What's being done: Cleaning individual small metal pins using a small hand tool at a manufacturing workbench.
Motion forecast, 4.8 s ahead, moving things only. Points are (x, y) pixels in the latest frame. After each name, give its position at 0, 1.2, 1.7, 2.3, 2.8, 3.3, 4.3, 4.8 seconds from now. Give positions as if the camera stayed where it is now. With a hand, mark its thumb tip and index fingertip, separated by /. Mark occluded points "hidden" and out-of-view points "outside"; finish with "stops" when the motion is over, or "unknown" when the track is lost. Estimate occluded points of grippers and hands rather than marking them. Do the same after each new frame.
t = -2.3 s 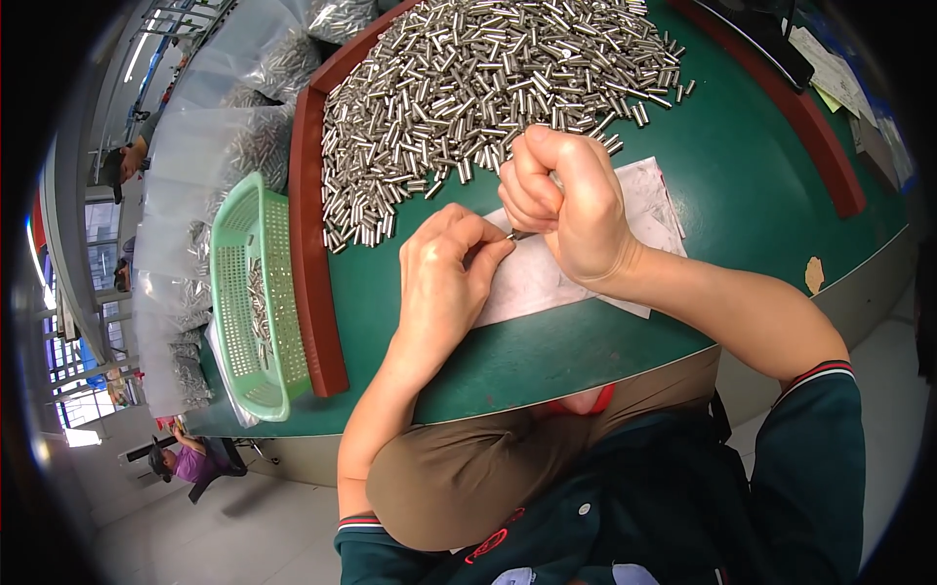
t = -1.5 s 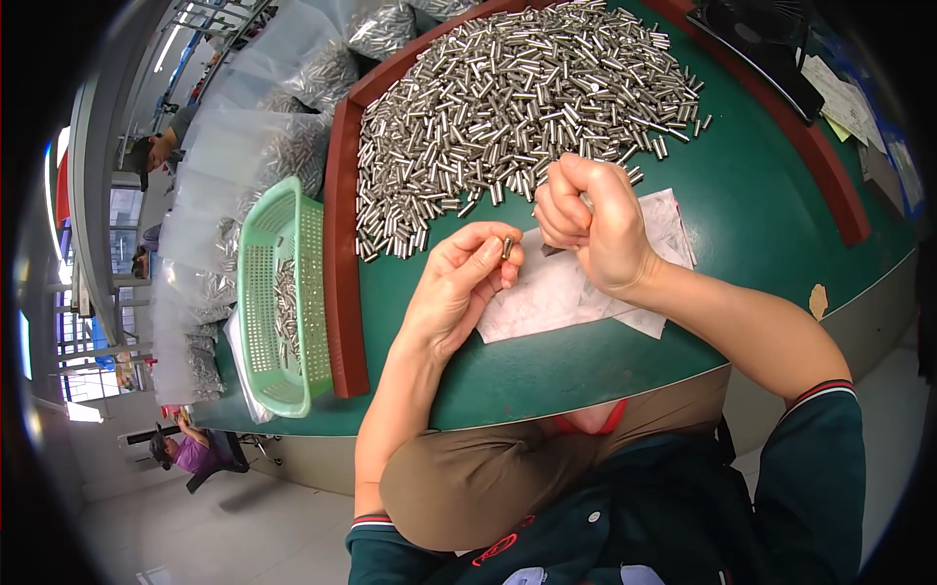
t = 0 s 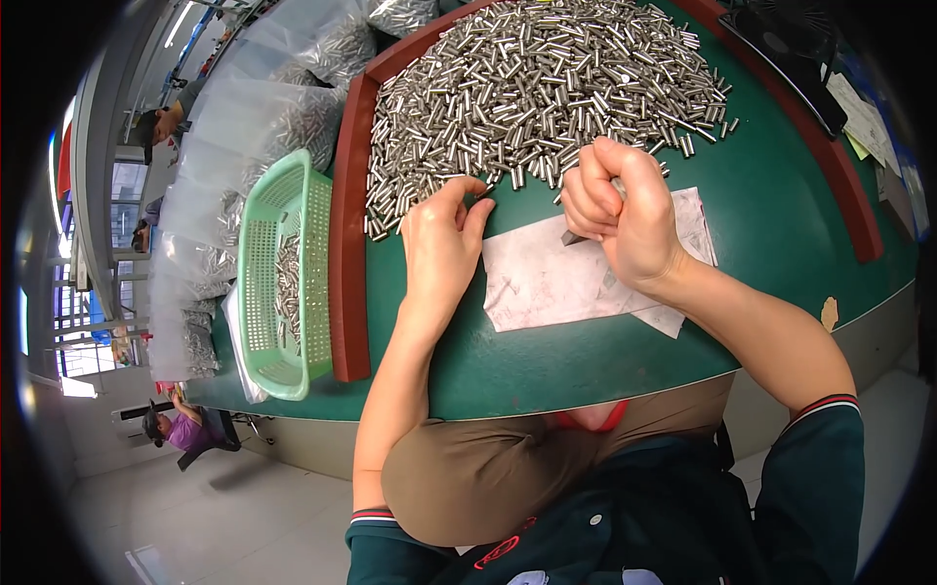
handful of small steel pins: hidden (429, 217) hidden hidden hidden hidden (480, 201) (468, 207)
left hand: (480, 207)/(473, 197) (415, 182)/(444, 199) (465, 199)/(458, 192) (470, 205)/(445, 217) (473, 217)/(462, 215) (455, 214)/(447, 217) (468, 196)/(485, 196) (450, 188)/(479, 197)

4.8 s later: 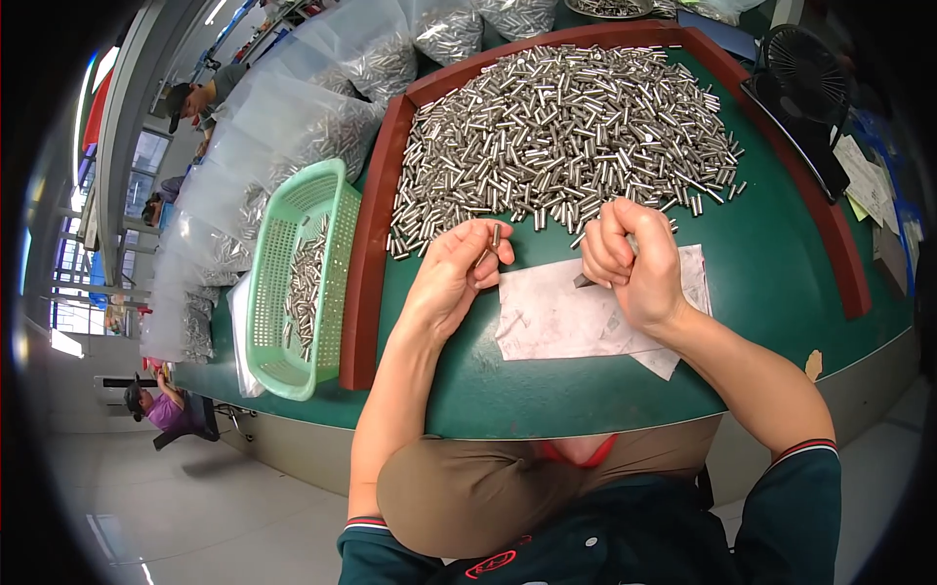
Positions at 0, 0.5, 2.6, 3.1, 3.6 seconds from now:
left hand: (479, 219)/(505, 231) (488, 242)/(474, 237) (489, 239)/(500, 246) (493, 237)/(506, 250) (510, 228)/(499, 222)

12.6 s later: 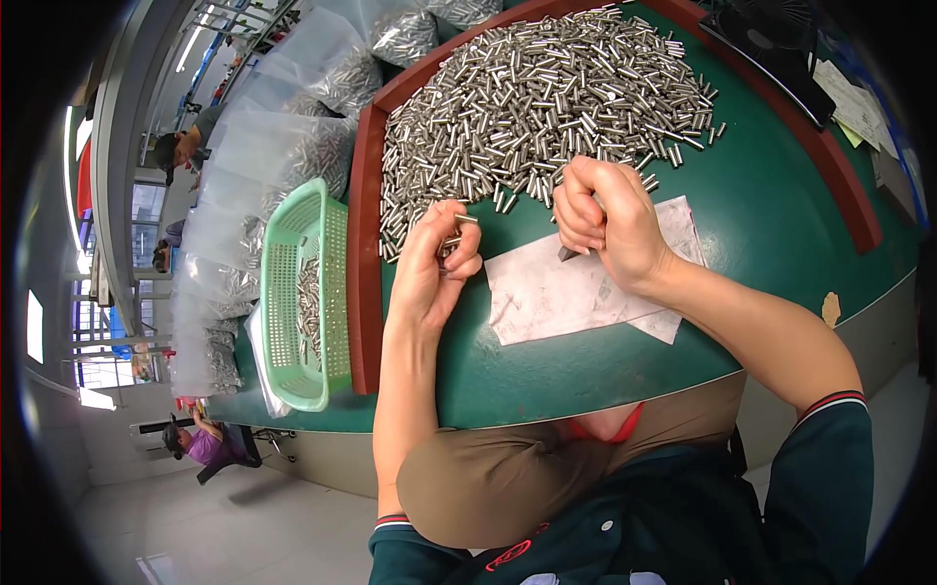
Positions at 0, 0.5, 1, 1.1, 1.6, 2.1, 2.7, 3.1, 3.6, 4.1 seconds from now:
small pointed metal hand tool: hidden (565, 253) (565, 255) (567, 253) (561, 254) (556, 259) (554, 263) (552, 266) (548, 261) (544, 264)
handful of small steel pins: (452, 241) (463, 249) (470, 238) (492, 247) (538, 269) (540, 268) (521, 276) (498, 246) (484, 258) hidden
left hand: (448, 212)/(457, 218) (455, 219)/(471, 221) (464, 221)/(478, 234) (501, 238)/(507, 243) (534, 277)/(523, 268) (534, 275)/(519, 276) (536, 273)/(528, 274) (493, 246)/(497, 256) (479, 235)/(504, 231) (260, 278)/(249, 273)

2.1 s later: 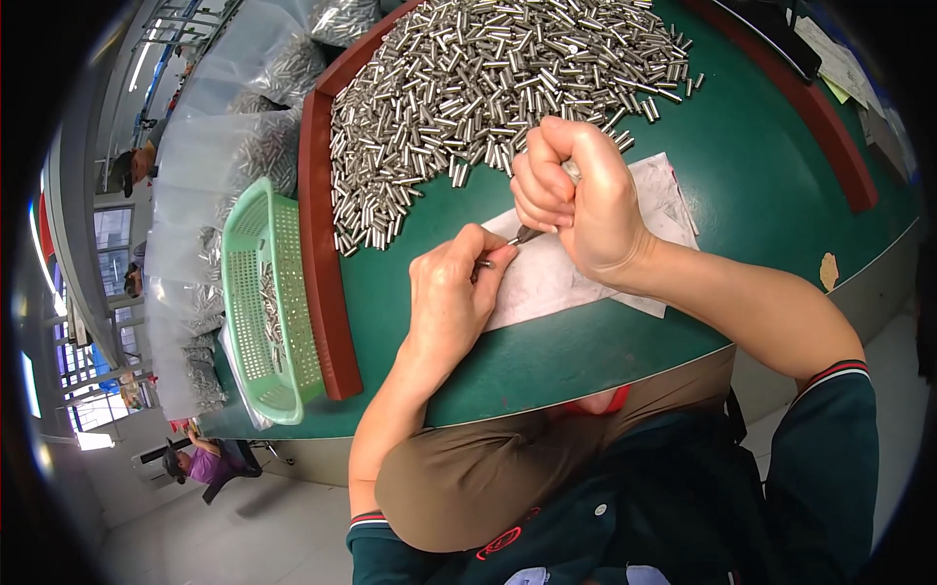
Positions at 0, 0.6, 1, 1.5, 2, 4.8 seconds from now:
handful of small steel pins: (511, 243) (490, 254) (461, 223) (447, 238) hidden hidden
left hand: (505, 251)/(488, 254) (507, 249)/(497, 250) (455, 224)/(462, 234) (438, 214)/(466, 206) (217, 291)/(206, 287) (455, 197)/(466, 193)
right hand: (545, 121)/(571, 186) (496, 171)/(536, 230) (516, 157)/(554, 210) (516, 132)/(556, 196) (511, 136)/(551, 199) (517, 134)/(553, 183)

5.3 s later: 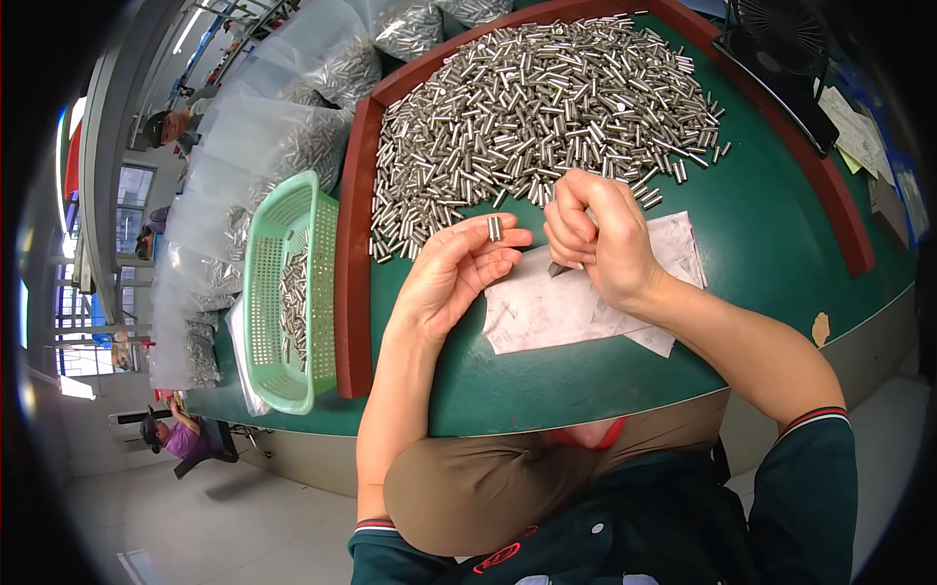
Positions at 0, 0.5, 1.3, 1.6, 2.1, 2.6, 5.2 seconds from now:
few small steel pins: (495, 228) (490, 231) (485, 225) stops
left hand: (476, 224)/(504, 221) (473, 226)/(502, 221) (504, 213)/(495, 213) (463, 218)/(472, 221) (483, 217)/(474, 210) (471, 228)/(462, 224) (470, 226)/(472, 237)

